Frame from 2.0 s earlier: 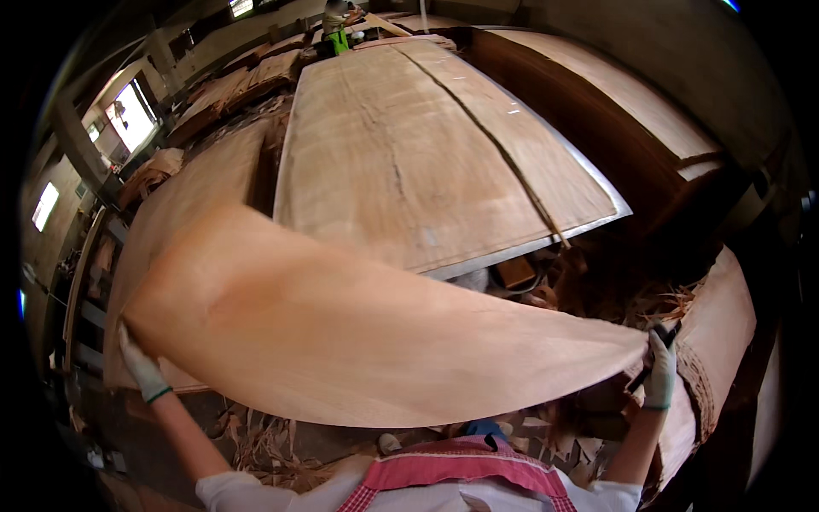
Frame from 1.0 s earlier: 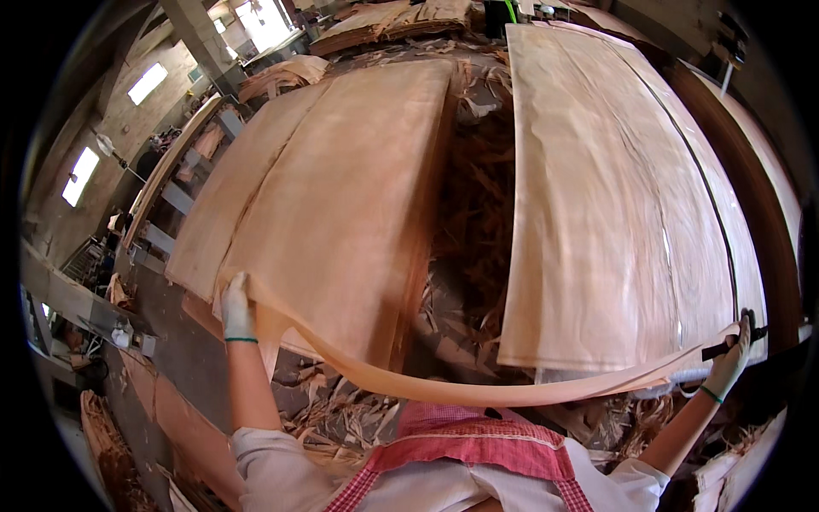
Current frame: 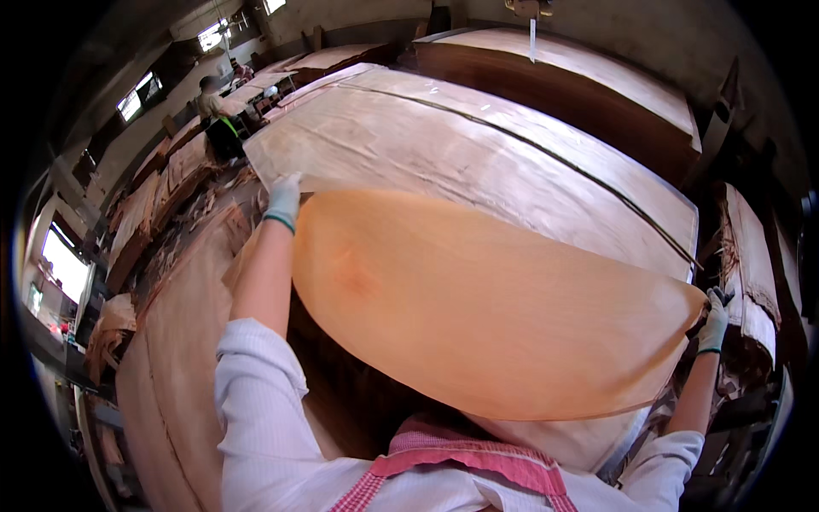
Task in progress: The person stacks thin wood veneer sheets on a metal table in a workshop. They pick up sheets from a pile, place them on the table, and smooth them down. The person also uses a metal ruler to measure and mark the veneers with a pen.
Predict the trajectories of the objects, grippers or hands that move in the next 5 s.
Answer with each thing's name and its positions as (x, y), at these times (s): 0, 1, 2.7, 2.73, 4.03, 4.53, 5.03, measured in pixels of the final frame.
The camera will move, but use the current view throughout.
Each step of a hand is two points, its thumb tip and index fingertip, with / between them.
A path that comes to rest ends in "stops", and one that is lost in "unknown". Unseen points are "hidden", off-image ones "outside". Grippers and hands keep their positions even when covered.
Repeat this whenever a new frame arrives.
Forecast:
thin pinkish wood veneer sheet: (480, 307) (511, 167) (532, 242) (523, 236) (512, 279) stops
black utility knife: (712, 308) hidden hidden hidden (367, 158) (409, 195) (474, 244)
left hand: (302, 171)/(302, 173) (401, 139)/(403, 139) (397, 203)/(392, 203) (396, 205)/(389, 204) (360, 156)/(360, 147) (362, 154)/(364, 148) (458, 207)/(469, 200)
right hand: (713, 291)/(715, 288) (735, 337)/(742, 334) (666, 364)/(665, 373) (668, 349)/(668, 357) (370, 161)/(374, 164) (405, 195)/(411, 198) (483, 251)/(490, 253)

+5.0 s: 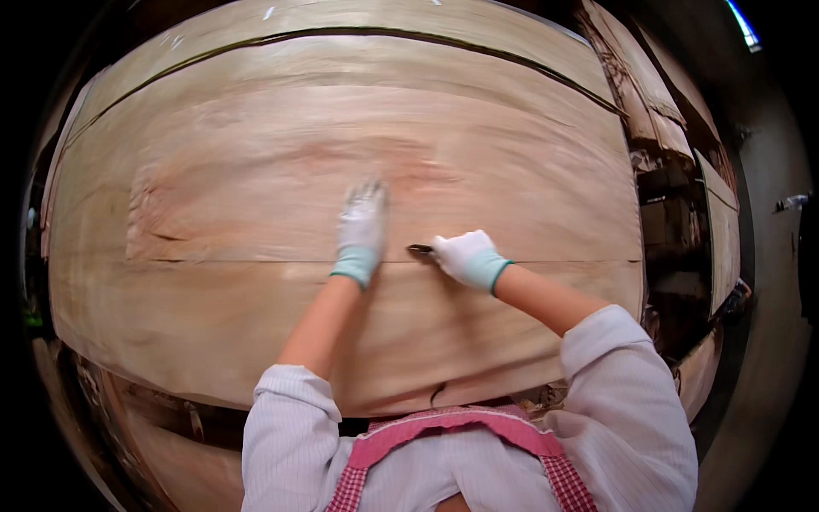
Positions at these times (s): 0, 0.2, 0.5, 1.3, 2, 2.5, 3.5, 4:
black utility knife: (425, 251) (483, 252) (587, 253) (610, 288) (592, 261) (575, 239) (199, 170) (227, 128)
left hand: (352, 206)/(357, 183) (445, 209)/(449, 190) (452, 216)/(459, 197) (458, 212)/(462, 193) (425, 318)/(417, 293) (186, 252)/(165, 247) (164, 220)/(155, 204) (178, 150)/(165, 138)
right hand: (448, 256)/(457, 251) (496, 257)/(502, 254) (595, 259)/(597, 256) (605, 271)/(602, 278) (566, 315)/(572, 315) (565, 233)/(565, 234) (201, 171)/(206, 165) (218, 130)/(231, 128)

